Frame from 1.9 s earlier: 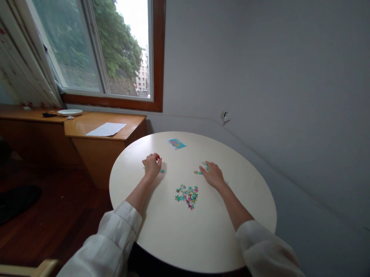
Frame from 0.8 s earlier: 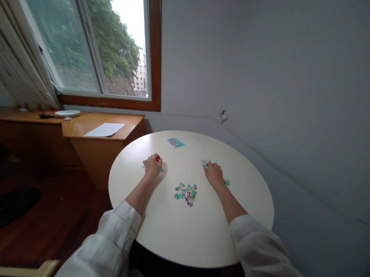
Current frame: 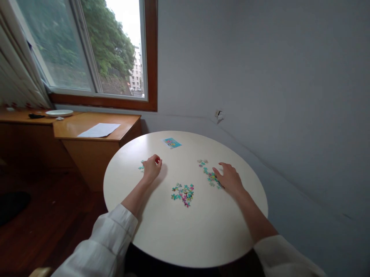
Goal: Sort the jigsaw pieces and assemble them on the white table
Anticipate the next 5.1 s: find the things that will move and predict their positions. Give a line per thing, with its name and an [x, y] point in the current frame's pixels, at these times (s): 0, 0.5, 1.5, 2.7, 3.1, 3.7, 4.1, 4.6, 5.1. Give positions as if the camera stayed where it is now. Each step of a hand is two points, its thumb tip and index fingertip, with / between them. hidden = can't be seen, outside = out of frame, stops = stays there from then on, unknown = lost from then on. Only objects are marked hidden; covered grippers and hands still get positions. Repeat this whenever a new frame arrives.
handful of jigsaw pieces: [213, 180] [213, 176] [213, 170] [210, 162] [177, 167] [170, 170] [172, 171] [168, 171] [167, 170]
left hand: [160, 160]/[160, 162] [166, 161]/[164, 164] [167, 161]/[166, 164] [176, 162]/[183, 163] [178, 164]/[185, 163] [175, 164]/[175, 161] [173, 162]/[173, 163] [173, 159]/[174, 162] [174, 158]/[173, 162]
right hand: [214, 170]/[218, 166] [209, 177]/[212, 169] [212, 170]/[212, 169] [215, 150]/[215, 155] [178, 151]/[179, 158] [170, 161]/[170, 165] [182, 155]/[177, 157] [176, 160]/[173, 156] [177, 162]/[172, 156]

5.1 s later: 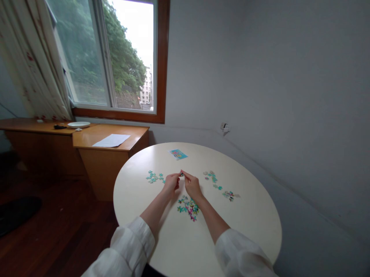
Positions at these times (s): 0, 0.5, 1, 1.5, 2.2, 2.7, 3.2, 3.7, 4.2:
black and white jigsaw piece: [182, 175] [182, 175] [185, 178] [188, 191] [187, 194] stops
left hand: [182, 173]/[180, 177] [182, 174]/[182, 178] [172, 173]/[175, 173] [170, 174]/[174, 173] [171, 175]/[176, 173] [181, 181]/[182, 175] [182, 179]/[183, 177] stops
right hand: [184, 176]/[179, 171] [183, 174]/[183, 176] [186, 177]/[188, 183] [187, 191]/[191, 193] [187, 193]/[190, 190] [183, 182]/[183, 179] [182, 183]/[185, 183] [185, 178]/[187, 179] [185, 178]/[185, 177]

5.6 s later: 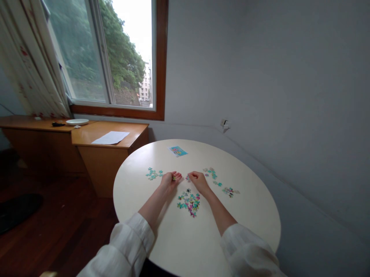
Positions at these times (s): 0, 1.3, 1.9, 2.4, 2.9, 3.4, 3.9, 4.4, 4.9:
pale multicolored jigsaw piece: [188, 178] [184, 186] [185, 189] stops
black and yellow jigsaw piece: hidden hidden hidden hidden hidden [183, 175] [185, 173] [185, 172] [191, 175]
right hand: [188, 174]/[188, 178] [183, 184]/[182, 185] [184, 183]/[184, 182] [181, 178]/[182, 175] [181, 178]/[183, 176] [182, 176]/[184, 177] [185, 173]/[187, 175] [185, 173]/[188, 174] [189, 175]/[189, 174]

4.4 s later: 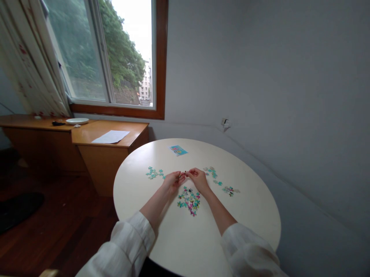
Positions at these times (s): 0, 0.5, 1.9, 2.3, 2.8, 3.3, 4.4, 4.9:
black and yellow jigsaw piece: [186, 172] [191, 174] [189, 186] [190, 186] stops
right hand: [186, 172]/[188, 174] [190, 174]/[190, 174] [188, 185]/[187, 186] [188, 186]/[187, 185] [188, 179]/[188, 179] [184, 176]/[182, 173] [186, 173]/[185, 174] [189, 172]/[189, 172]

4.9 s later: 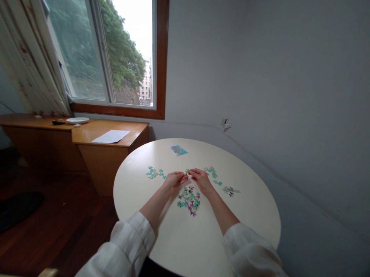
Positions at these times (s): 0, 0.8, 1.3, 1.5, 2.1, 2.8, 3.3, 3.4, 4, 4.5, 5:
yellow-green jigsaw piece: [188, 171] [194, 169] [193, 172] [192, 172] [191, 173] [188, 180] [187, 182] [187, 182] [187, 182] hidden hidden
left hand: [184, 175]/[183, 173] [182, 174]/[182, 172] [181, 174]/[181, 172] [181, 173]/[181, 172] [181, 174]/[180, 172] [181, 173]/[180, 172] [180, 173]/[179, 171] [180, 173]/[179, 171] [179, 173]/[179, 171] [177, 167]/[183, 169] [182, 172]/[184, 171]
right hand: [189, 172]/[190, 172] [195, 168]/[197, 169] [193, 169]/[196, 170] [192, 171]/[195, 170] [191, 172]/[192, 170] [187, 178]/[186, 178] [186, 180]/[185, 180] [186, 180]/[185, 180] [186, 180]/[187, 179] [184, 175]/[182, 174] [184, 176]/[181, 175]

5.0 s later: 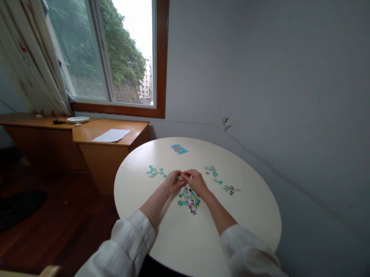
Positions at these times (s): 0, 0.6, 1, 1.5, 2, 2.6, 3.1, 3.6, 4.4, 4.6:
pink jigsaw piece: [183, 175] [184, 175] [185, 174] [191, 174] [194, 182] stops
right hand: [184, 176]/[181, 174] [188, 174]/[183, 173] [185, 174]/[184, 174] [190, 173]/[191, 172] [194, 181]/[193, 181] [194, 183]/[195, 179] [194, 174]/[197, 175] [181, 181]/[178, 179] [186, 172]/[187, 176] [186, 171]/[189, 177]

